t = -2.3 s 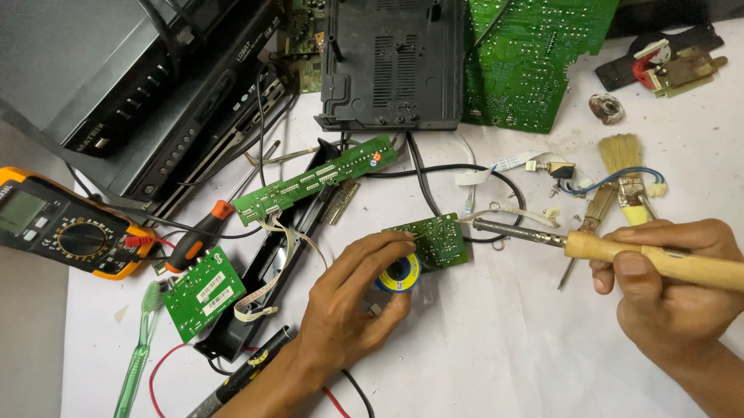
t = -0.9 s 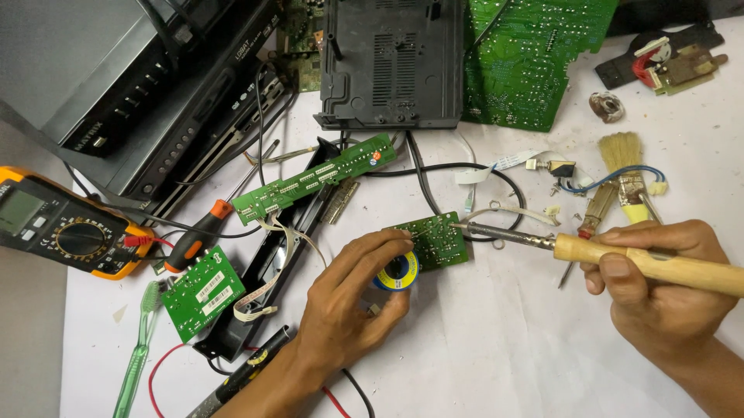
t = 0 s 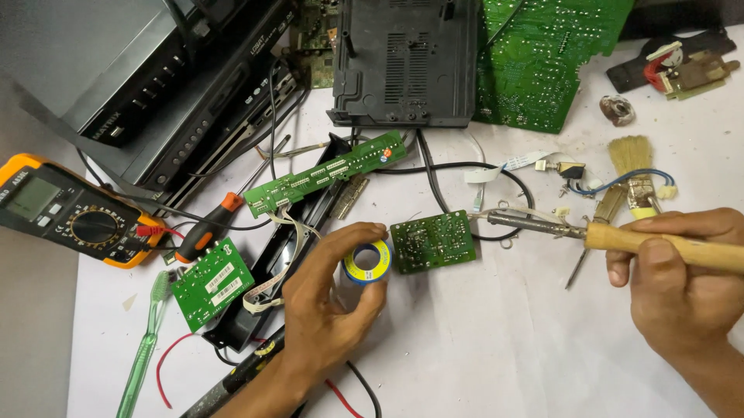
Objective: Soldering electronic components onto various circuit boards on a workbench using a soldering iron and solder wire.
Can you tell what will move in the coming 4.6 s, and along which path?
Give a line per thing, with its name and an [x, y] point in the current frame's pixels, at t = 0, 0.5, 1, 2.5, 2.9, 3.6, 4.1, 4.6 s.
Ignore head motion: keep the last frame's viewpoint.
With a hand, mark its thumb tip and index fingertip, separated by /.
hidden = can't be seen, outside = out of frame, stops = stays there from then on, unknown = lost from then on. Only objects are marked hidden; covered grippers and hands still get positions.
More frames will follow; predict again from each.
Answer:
wooden-handled soldering iron: [606, 237] [603, 244] [605, 240] [632, 222] [675, 188] [689, 173] [687, 175] [682, 177]
blue and yellow solder spool: [367, 260] [377, 287] [358, 275] [370, 275] [345, 257] [337, 259] [372, 276] [372, 274]
left hand: [378, 271]/[378, 236] [384, 299]/[390, 267] [369, 290]/[370, 255] [380, 286]/[379, 254] [352, 267]/[344, 227] [344, 266]/[333, 225] [383, 294]/[371, 237] [382, 293]/[370, 239]
right hand: [655, 232]/[652, 227] [649, 234]/[640, 236] [651, 230]/[642, 234] [698, 228]/[666, 216] [729, 203]/[701, 183] [713, 216]/[711, 197] [699, 215]/[704, 201] [693, 224]/[704, 206]

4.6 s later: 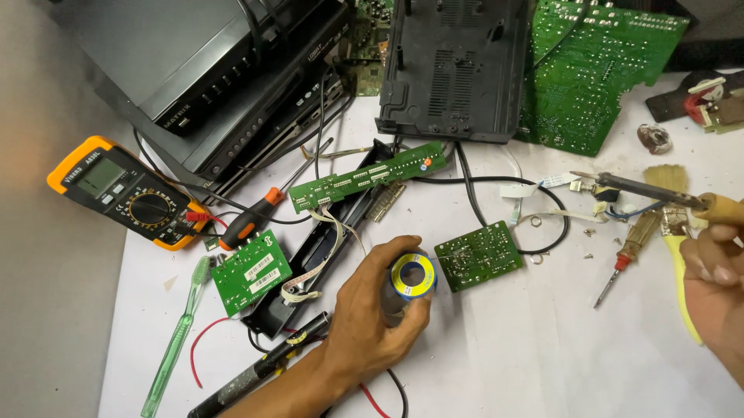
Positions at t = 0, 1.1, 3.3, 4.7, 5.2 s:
wooden-handled soldering iron: [717, 209] [720, 218] outside hidden outside
blue and yellow solder spool: [413, 275] [416, 274] [383, 275] hidden [381, 275]
small green circuit board: [478, 255] [478, 258] [478, 258] [418, 225] [418, 220]
black vented plastic casing: [451, 66] [451, 66] [451, 66] [451, 66] [468, 43]
left hand: [420, 294]/[414, 242] [421, 286]/[423, 244] [405, 289]/[408, 254] [413, 261]/[408, 208] [438, 158]/[462, 123]
right hand: [725, 256]/[738, 239] outside outside unknown

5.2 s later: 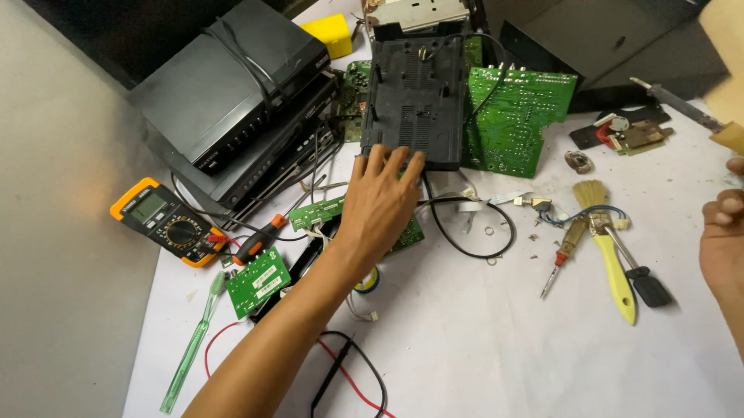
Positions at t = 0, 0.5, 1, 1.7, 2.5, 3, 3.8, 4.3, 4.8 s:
wooden-handled soldering iron: [730, 136] [712, 171] [699, 179] [686, 180] [686, 180] [686, 180] [686, 180] [689, 179] [553, 195]
black vented plastic casing: [414, 100] [417, 80] [410, 60] [412, 52] [411, 72] [407, 104] [405, 115] stops
brown circuit board: hidden hidden [411, 109] [407, 115] [469, 167] [469, 291] [462, 291] stops
left hand: [404, 182]/[418, 155] [403, 125]/[407, 121] [398, 92]/[397, 76] [391, 70]/[387, 65] [392, 112]/[401, 111] [405, 172]/[401, 180] [416, 314]/[404, 280] [404, 306]/[400, 288] [405, 306]/[409, 299]
right hand: outside outside/[727, 185] [741, 196]/[710, 205] [412, 122]/[416, 95] [500, 205]/[502, 125] [496, 319]/[494, 259] unknown

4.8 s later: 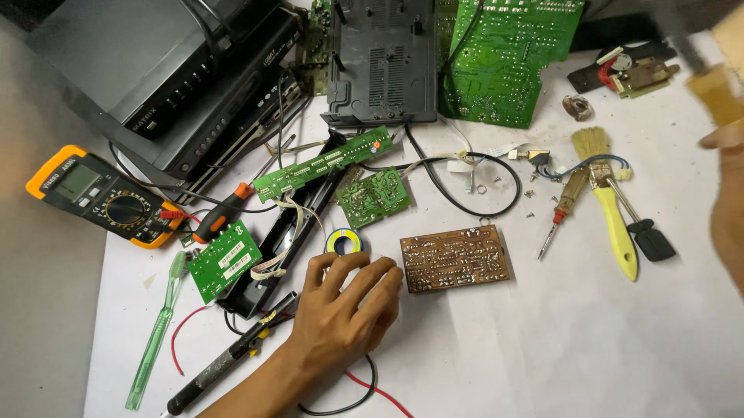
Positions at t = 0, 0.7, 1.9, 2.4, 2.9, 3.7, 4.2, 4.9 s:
wooden-handled soldering iron: hidden [517, 235] hidden [589, 191] [579, 167] [571, 186] [514, 179] [579, 191]
blue and yellow solder spool: [343, 245] [343, 245] [343, 245] [343, 245] [343, 245] [343, 245] [339, 254] [383, 269]
left hand: [393, 281]/[397, 272] [534, 297]/[545, 239] [494, 277]/[502, 246] [323, 265]/[332, 256] [337, 291]/[342, 286] [351, 266]/[330, 228] [356, 254]/[347, 226] [399, 286]/[374, 244]
right hand: [711, 132]/[691, 141] [557, 259]/[584, 225] [727, 195]/[676, 156] unknown

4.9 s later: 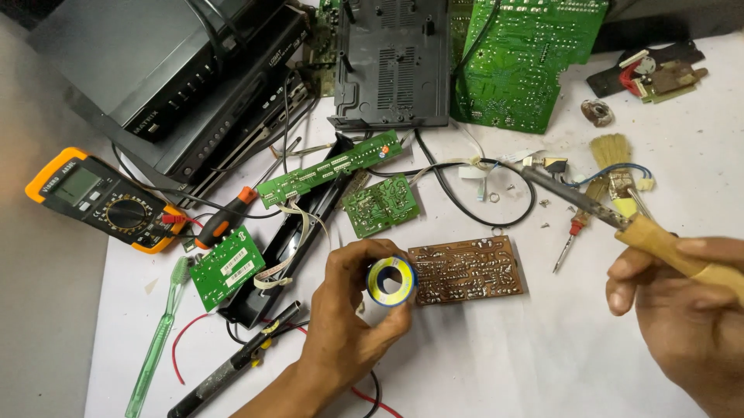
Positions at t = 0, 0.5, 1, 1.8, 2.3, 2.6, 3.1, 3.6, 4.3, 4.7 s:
wooden-handled soldering iron: [645, 236] [610, 263] [647, 227] [646, 224] [642, 212] [633, 216] [599, 244] [582, 268] [569, 273] [566, 270]
blue and yellow solder spool: [392, 280] [371, 297] [378, 281] [377, 287] [376, 285] [373, 280] [380, 282] [380, 284] [378, 287] [383, 290]
left hand: [409, 298]/[384, 255] [381, 308]/[382, 274] [383, 296]/[384, 262] [371, 315]/[379, 260] [380, 317]/[377, 258] [394, 293]/[383, 261] [389, 282]/[382, 263] [390, 281]/[383, 261] [388, 283]/[380, 261] [389, 289]/[387, 269]
right hand: [701, 280]/[680, 251] [631, 323]/[616, 289] [706, 244]/[676, 222] [703, 241]/[674, 217] [707, 221]/[669, 205] [698, 230]/[660, 211] [665, 250]/[623, 235] [622, 263]/[610, 254] [599, 264]/[594, 261] [595, 262]/[591, 258]

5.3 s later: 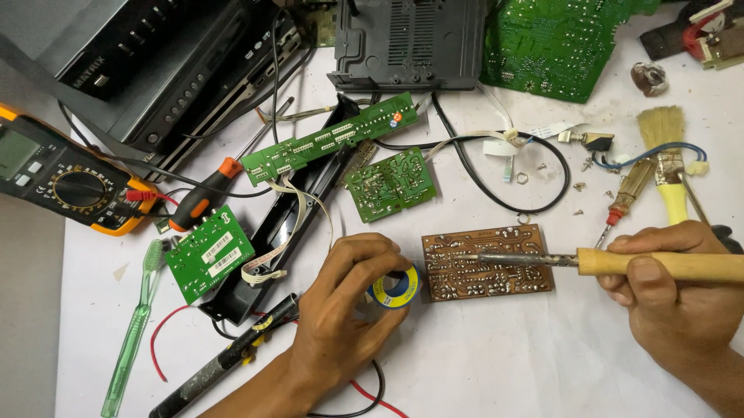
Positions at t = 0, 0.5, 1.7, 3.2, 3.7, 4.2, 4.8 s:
right hand: [637, 256]/[628, 248] [633, 259]/[625, 250] [638, 256]/[628, 250] [642, 257]/[630, 249] [641, 253]/[629, 248] [644, 255]/[631, 249] [661, 253]/[643, 244]

